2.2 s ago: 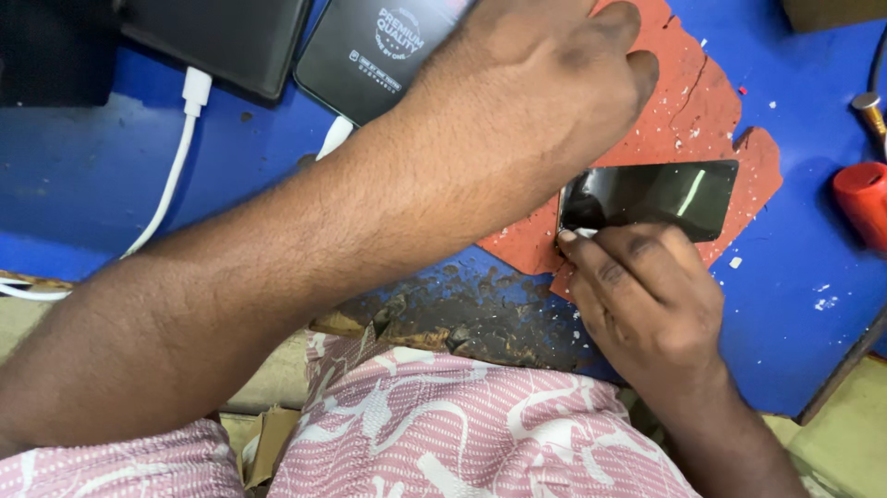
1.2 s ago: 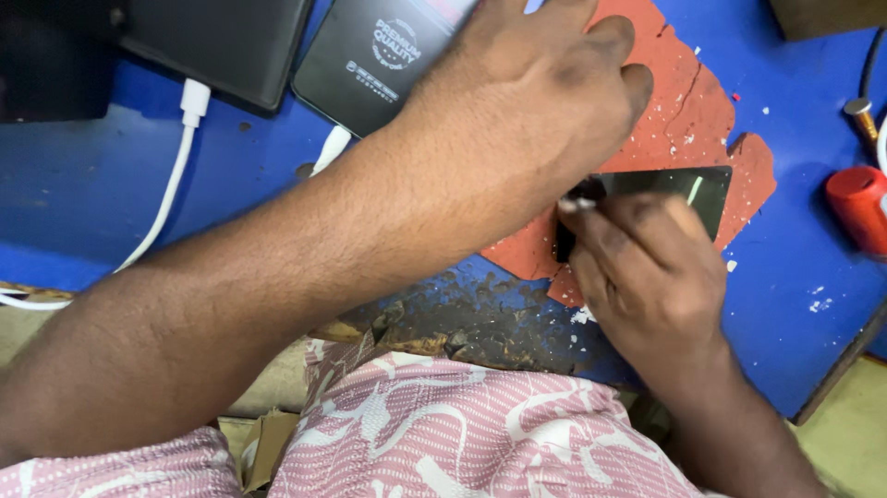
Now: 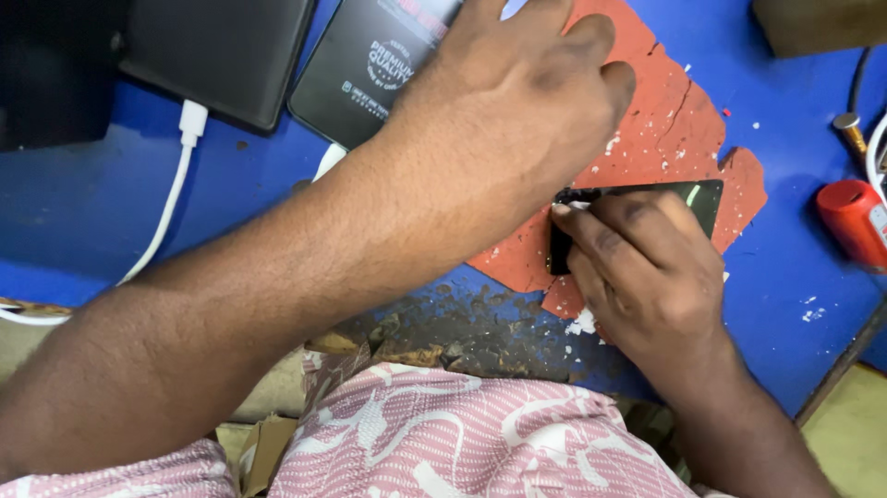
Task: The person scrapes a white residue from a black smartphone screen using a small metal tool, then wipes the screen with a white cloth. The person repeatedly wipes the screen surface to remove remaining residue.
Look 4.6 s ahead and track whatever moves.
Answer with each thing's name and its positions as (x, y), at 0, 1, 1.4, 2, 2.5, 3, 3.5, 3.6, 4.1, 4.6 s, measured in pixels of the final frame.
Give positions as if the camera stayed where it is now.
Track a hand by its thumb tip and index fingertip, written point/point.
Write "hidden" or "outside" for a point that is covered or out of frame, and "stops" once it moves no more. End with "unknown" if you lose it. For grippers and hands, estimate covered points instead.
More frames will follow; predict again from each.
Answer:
small white cloth: (577, 206) (576, 222) (582, 197) (588, 194) (620, 154) (629, 176) (603, 179) (618, 179) (616, 177) (623, 181)
left hand: (561, 124)/(564, 105) (562, 127)/(565, 104) (568, 125)/(571, 100) (580, 125)/(587, 106) (620, 84)/(637, 59) (581, 107)/(581, 89) (584, 118)/(583, 88) (582, 121)/(582, 90) (583, 129)/(589, 91) (571, 122)/(577, 94)
right hand: (580, 247)/(569, 214) (579, 243)/(569, 215) (586, 233)/(575, 203) (602, 243)/(596, 212) (631, 183)/(616, 164) (609, 196)/(601, 182) (607, 203)/(600, 191) stops

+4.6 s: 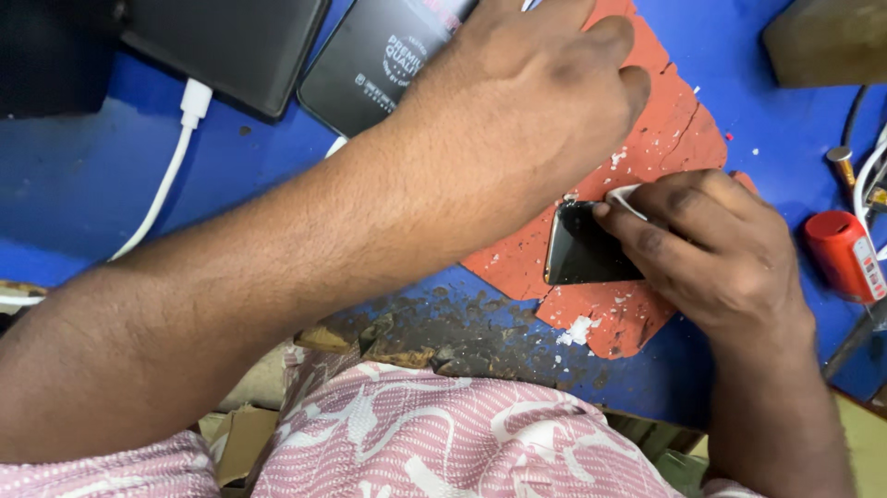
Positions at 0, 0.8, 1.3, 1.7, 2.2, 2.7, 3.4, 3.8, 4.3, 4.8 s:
small white cloth: (622, 195) (590, 193) (612, 198) (597, 211) (598, 225) (591, 210) (586, 198) (568, 245) (593, 203) (560, 196)
left hand: (578, 133)/(585, 106) (557, 124)/(573, 104) (554, 129)/(569, 107) (567, 132)/(571, 110) (560, 131)/(569, 108) (559, 130)/(570, 107) (543, 125)/(564, 104) (539, 132)/(563, 105) (548, 128)/(558, 110) (556, 130)/(569, 112)
right hand: (603, 214)/(606, 205) (607, 234)/(588, 207) (607, 221)/(594, 205) (599, 243)/(587, 222) (596, 254)/(583, 222) (593, 249)/(583, 219) (599, 238)/(590, 206) (586, 270)/(565, 233) (587, 228)/(585, 201) (585, 237)/(581, 203)

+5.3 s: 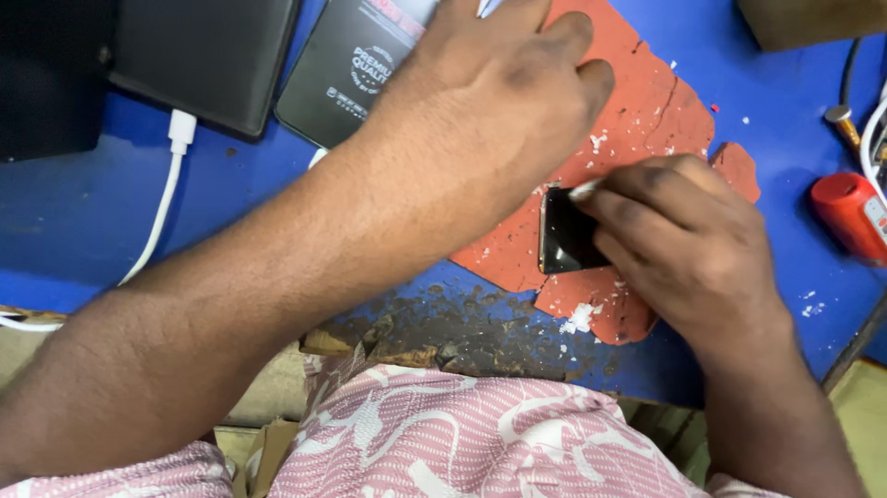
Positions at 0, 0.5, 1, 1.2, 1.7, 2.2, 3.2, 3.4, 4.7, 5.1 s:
small white cloth: (583, 190) (560, 217) (558, 190) (553, 239) (555, 185) (537, 192) (561, 243) (566, 253) (548, 225) (548, 243)
left hand: (536, 122)/(545, 103) (546, 127)/(550, 106) (532, 125)/(543, 105) (531, 121)/(539, 105) (529, 126)/(537, 108) (504, 115)/(529, 88) (527, 84)/(553, 68) (524, 84)/(548, 71) (526, 88)/(552, 73) (531, 90)/(548, 71)
right hand: (596, 221)/(584, 193) (573, 248)/(568, 218) (564, 240)/(558, 207) (560, 261)/(557, 229) (567, 234)/(558, 200) (544, 243)/(542, 201) (571, 282)/(565, 258) (564, 288)/(563, 264) (554, 263)/(550, 235) (554, 264)/(551, 236)

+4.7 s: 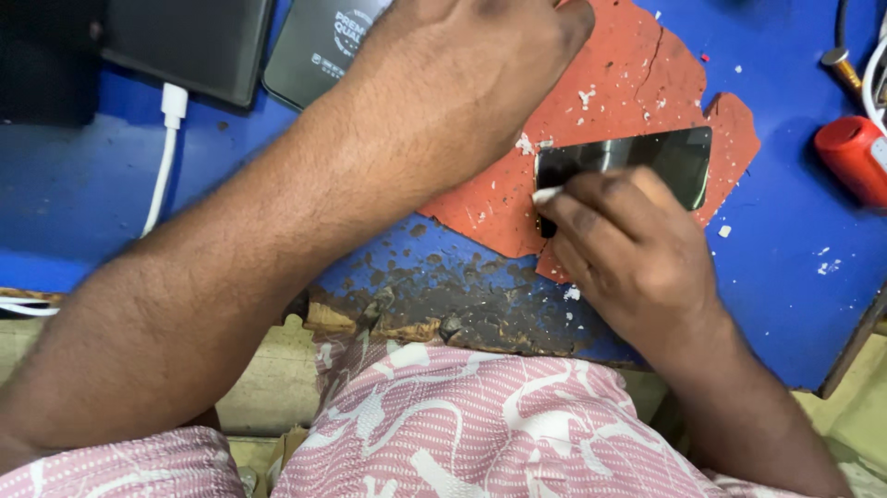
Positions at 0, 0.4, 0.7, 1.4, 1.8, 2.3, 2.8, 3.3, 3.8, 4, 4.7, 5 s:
small white cloth: (546, 195) (548, 214) (547, 208) (557, 194) (546, 218) (546, 209) (552, 204) (564, 229) (550, 235) (550, 235) (561, 234) (551, 236)
left hand: (514, 57)/(539, 39) (519, 60)/(535, 38) (518, 60)/(533, 45) (517, 60)/(539, 40) (519, 60)/(532, 44) (523, 61)/(534, 46) (519, 59)/(531, 45) (512, 57)/(527, 42) (514, 58)/(536, 42) (512, 55)/(538, 40) (536, 139)/(561, 134) (542, 147)/(563, 144)
right hand: (556, 235)/(549, 203) (556, 236)/(550, 205) (553, 238)/(550, 206) (569, 215)/(563, 192) (550, 238)/(551, 212) (551, 242)/(548, 208) (559, 240)/(557, 211) (562, 252)/(565, 230) (559, 262)/(562, 246) (563, 257)/(562, 245) (576, 271)/(570, 246) (572, 271)/(567, 243)

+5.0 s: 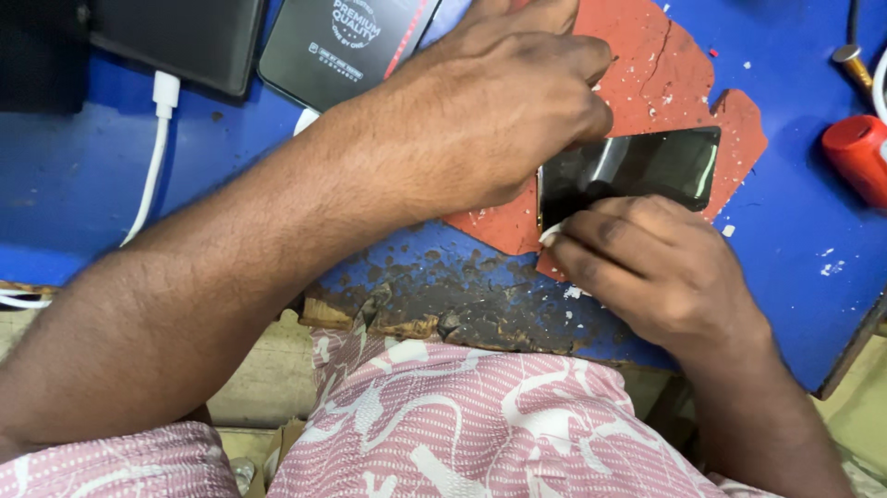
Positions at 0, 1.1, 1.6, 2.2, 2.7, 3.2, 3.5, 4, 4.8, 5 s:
small white cloth: (552, 234) (554, 227) (564, 224) (558, 227) (571, 222) (567, 221) stops
right hand: (572, 269)/(568, 241) (569, 258)/(561, 232) (571, 254)/(561, 227) (579, 261)/(569, 232) (578, 250)/(571, 232) (576, 253)/(566, 232) (574, 251)/(567, 233) (570, 255)/(563, 236) (565, 249)/(559, 232) (571, 256)/(561, 234)

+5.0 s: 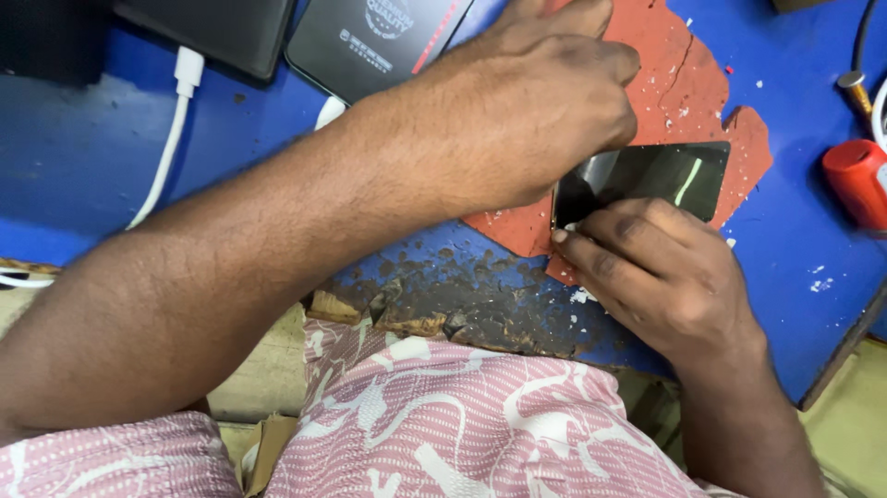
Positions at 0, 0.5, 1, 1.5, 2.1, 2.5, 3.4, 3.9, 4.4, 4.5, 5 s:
small white cloth: (571, 227) (574, 225) (581, 202) (559, 209) (560, 191) (555, 219) (561, 202) (559, 214) (561, 222) (560, 206) (575, 163)
left hand: (562, 143)/(576, 141) (560, 144)/(574, 143) (556, 146)/(571, 141) (557, 151)/(575, 145) (565, 149)/(559, 141) (561, 155)/(553, 153) (574, 163)/(565, 159) (563, 167)/(562, 161) (568, 158)/(558, 153) (564, 155)/(560, 148) (568, 86)/(583, 65)
right hand: (576, 261)/(569, 238) (586, 259)/(577, 237) (591, 219)/(588, 194) (572, 242)/(569, 215) (570, 232)/(563, 192) (560, 249)/(559, 213) (564, 239)/(570, 205) (558, 242)/(567, 209) (560, 245)/(561, 208) (565, 241)/(565, 203) (586, 197)/(574, 163)

